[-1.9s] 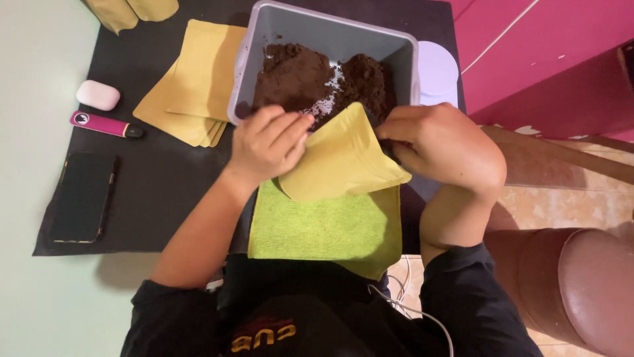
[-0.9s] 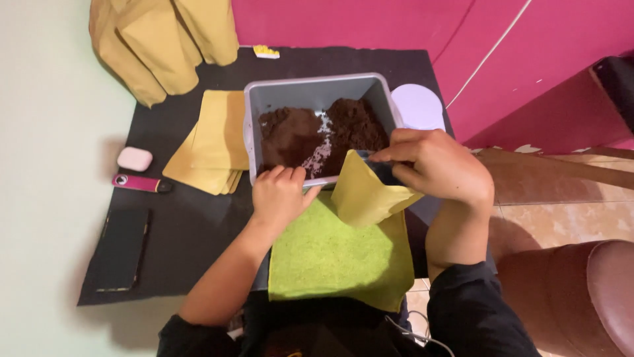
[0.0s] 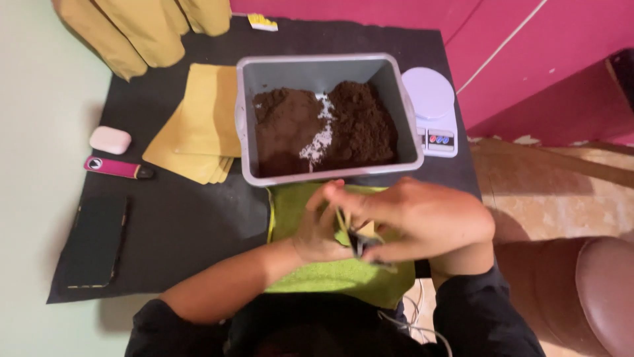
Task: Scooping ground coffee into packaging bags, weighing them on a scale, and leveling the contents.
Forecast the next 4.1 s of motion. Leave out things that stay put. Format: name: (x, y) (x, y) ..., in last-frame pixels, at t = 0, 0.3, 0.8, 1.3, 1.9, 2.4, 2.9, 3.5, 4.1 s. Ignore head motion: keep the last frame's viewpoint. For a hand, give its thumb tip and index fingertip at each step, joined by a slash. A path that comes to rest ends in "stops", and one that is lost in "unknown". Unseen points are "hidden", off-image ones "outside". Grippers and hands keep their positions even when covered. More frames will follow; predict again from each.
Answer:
gold stand-up coffee pouch: (359, 236) (338, 220) (364, 208) (348, 219) (357, 209) (356, 206) (363, 209) (356, 223) (357, 240)
white plastic spoon: hidden hidden hidden hidden hidden hidden hidden (431, 175) (457, 103)
left hand: (383, 245)/(360, 217) (362, 248)/(315, 212) (358, 234)/(333, 203) (374, 250)/(343, 179) (360, 258)/(334, 177) (361, 252)/(331, 178) (361, 252)/(334, 180) (323, 206)/(324, 199) (322, 213)/(325, 206)
right hand: (364, 256)/(334, 193) (370, 237)/(340, 239) (405, 200)/(394, 204) (357, 223)/(359, 214) (366, 186)/(374, 185) (376, 204)/(384, 208) (377, 207)/(391, 211) (471, 151)/(468, 138) (504, 90)/(509, 84)

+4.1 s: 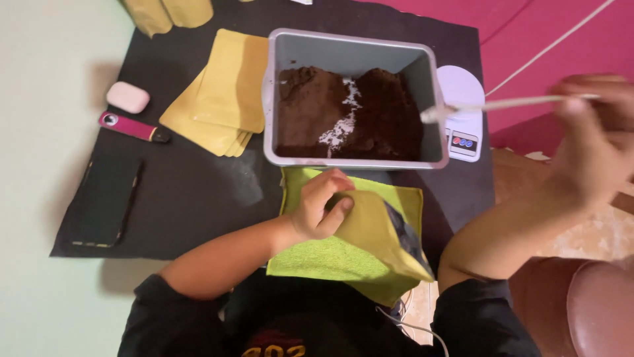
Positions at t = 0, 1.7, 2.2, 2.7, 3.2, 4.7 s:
gold stand-up coffee pouch: (381, 230) hidden (497, 95) (531, 108) (377, 268) (361, 218)
white plastic spoon: (505, 104) (413, 123) stops
left hand: (350, 199)/(352, 192) (341, 185)/(345, 188) (369, 236)/(358, 235) (371, 228)/(364, 226) (345, 265)/(361, 245) (362, 262)/(374, 202)

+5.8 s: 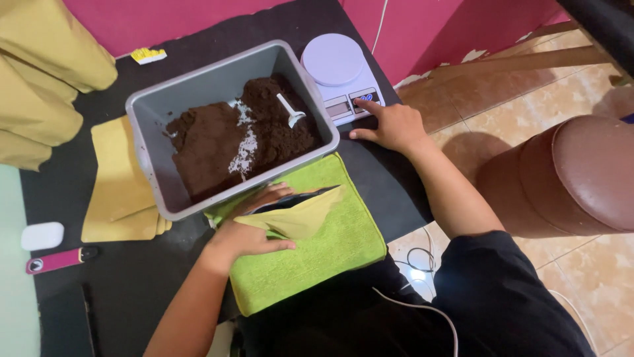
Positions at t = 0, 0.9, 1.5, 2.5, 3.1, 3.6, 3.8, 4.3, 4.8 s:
gold stand-up coffee pouch: (295, 212) (295, 213) (292, 212) (292, 224) (295, 219) (296, 221) (294, 223) (285, 227) (280, 238)
right hand: (350, 135)/(359, 103) (382, 93)/(381, 92) (384, 93)/(384, 88) (389, 93)/(392, 86) (353, 85)/(364, 53) (395, 75)/(398, 81) (357, 69)/(358, 57) (357, 72)/(360, 57) (380, 68)/(376, 78)

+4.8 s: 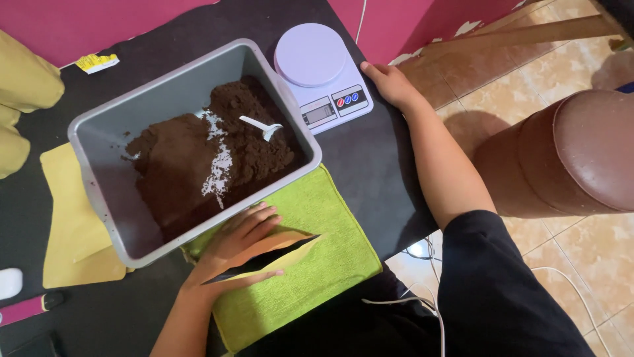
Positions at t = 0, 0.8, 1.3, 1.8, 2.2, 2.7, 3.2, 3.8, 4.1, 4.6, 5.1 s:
gold stand-up coffee pouch: (267, 258) (281, 294) (345, 277) (317, 4) (303, 4) stops
left hand: (285, 273)/(284, 219) (280, 263)/(289, 236) (286, 271)/(288, 235) (283, 272)/(288, 236) (282, 273)/(287, 239) (278, 272)/(277, 238) (282, 272)/(280, 239) (278, 263)/(275, 235) (277, 260)/(274, 238) (265, 254)/(268, 247) (233, 254)/(259, 267)
right hand: (364, 63)/(361, 72) (329, 328)/(315, 283) (412, 259)/(408, 256) outside/(363, 1) outside (370, 76)/(364, 62) (366, 95)/(367, 88) (373, 88)/(372, 83) (376, 84)/(376, 77) stops

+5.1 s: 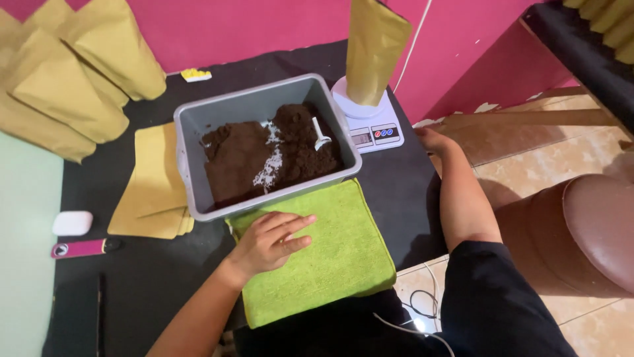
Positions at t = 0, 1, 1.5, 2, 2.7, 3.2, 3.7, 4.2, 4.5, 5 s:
gold stand-up coffee pouch: (373, 53) (372, 51) (393, 60) (364, 242) (323, 257) (321, 248) (327, 267) (313, 267) (289, 295) (205, 274)
white plastic spoon: (319, 134) (319, 134) (319, 134) (319, 134) (319, 134) (319, 134) (319, 134) (337, 109) (302, 108) (253, 99)
left hand: (291, 231)/(317, 238) (308, 240)/(318, 242) (309, 251)/(315, 248) (315, 300)/(321, 218) (315, 275)/(297, 210) (311, 273)/(288, 204) (308, 283)/(289, 223) (293, 291)/(271, 221) (259, 275)/(238, 239) (236, 298)/(164, 275)
right hand: (417, 128)/(417, 123) (382, 13)/outside (419, 24)/(422, 19) (394, 211)/(390, 207) (327, 280)/(346, 269) (362, 277)/(358, 290) (350, 170)/(332, 118) (334, 119)/(328, 112) (297, 93)/(300, 91) (250, 83)/(250, 83)

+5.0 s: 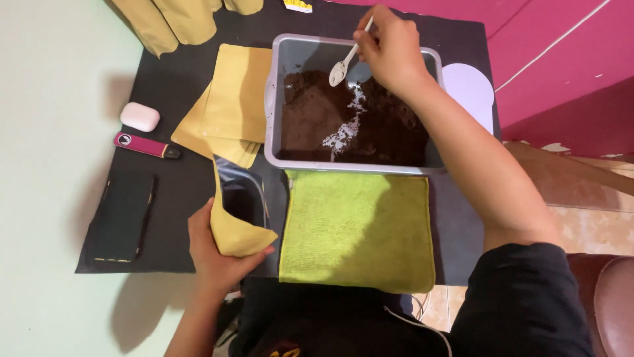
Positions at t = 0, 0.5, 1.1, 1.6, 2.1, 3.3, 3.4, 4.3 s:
gold stand-up coffee pouch: (240, 213) (230, 224) (229, 230) (228, 229) (228, 228) (233, 229) (234, 230) (239, 227)
white plastic spoon: (351, 54) (351, 60) (322, 89) (324, 93) (325, 97) (326, 96) (325, 95) (336, 110)
right hand: (362, 35)/(363, 35) (356, 39)/(357, 40) (320, 68)/(323, 66) (317, 72)/(326, 74) (324, 82)/(328, 82) (325, 81)/(330, 80) (323, 83)/(327, 82) (340, 106)/(334, 106)

